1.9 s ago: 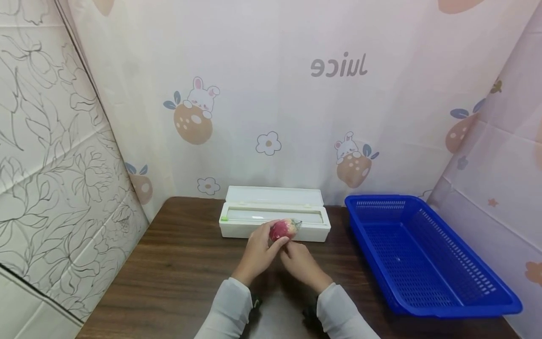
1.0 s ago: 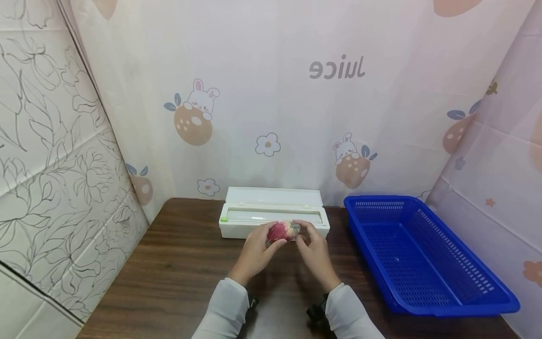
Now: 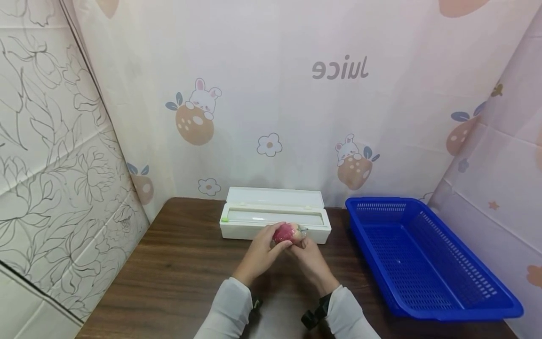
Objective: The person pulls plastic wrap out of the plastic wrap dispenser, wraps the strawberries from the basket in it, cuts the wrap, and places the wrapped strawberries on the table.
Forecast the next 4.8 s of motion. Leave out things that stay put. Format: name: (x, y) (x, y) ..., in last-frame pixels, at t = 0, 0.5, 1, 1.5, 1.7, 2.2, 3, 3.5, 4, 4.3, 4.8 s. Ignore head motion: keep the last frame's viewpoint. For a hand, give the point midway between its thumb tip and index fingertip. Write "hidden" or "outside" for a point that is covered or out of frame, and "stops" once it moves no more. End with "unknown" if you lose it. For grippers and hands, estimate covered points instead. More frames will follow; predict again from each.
plastic-wrapped strawberry: (288, 233) (285, 236) (289, 234) (288, 232) (287, 232) (286, 230) (280, 231) (278, 233) (277, 234) (278, 235) (276, 239)
left hand: (296, 233) (294, 237) (285, 223) (286, 229) (285, 229) (283, 226) (282, 230) (287, 233) (290, 237) (290, 235) (289, 243)
right hand: (294, 238) (301, 229) (302, 229) (300, 230) (301, 229) (300, 227) (298, 231) (296, 231) (296, 230) (289, 234) (289, 238)

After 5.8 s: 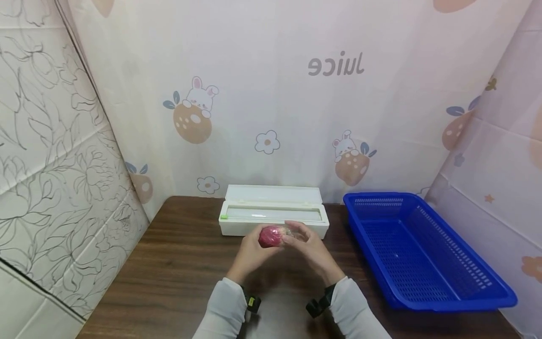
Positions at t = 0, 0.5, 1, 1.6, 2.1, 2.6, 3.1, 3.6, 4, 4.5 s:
plastic-wrapped strawberry: (274, 235) (274, 237) (276, 237) (280, 235) (279, 236) (280, 239) (281, 246) (282, 247) (282, 255) (277, 265)
left hand: (288, 238) (286, 239) (286, 238) (281, 236) (283, 238) (285, 240) (284, 249) (286, 250) (285, 256) (280, 269)
right hand: (292, 232) (292, 238) (292, 237) (296, 237) (291, 236) (294, 240) (292, 248) (294, 250) (293, 258) (289, 270)

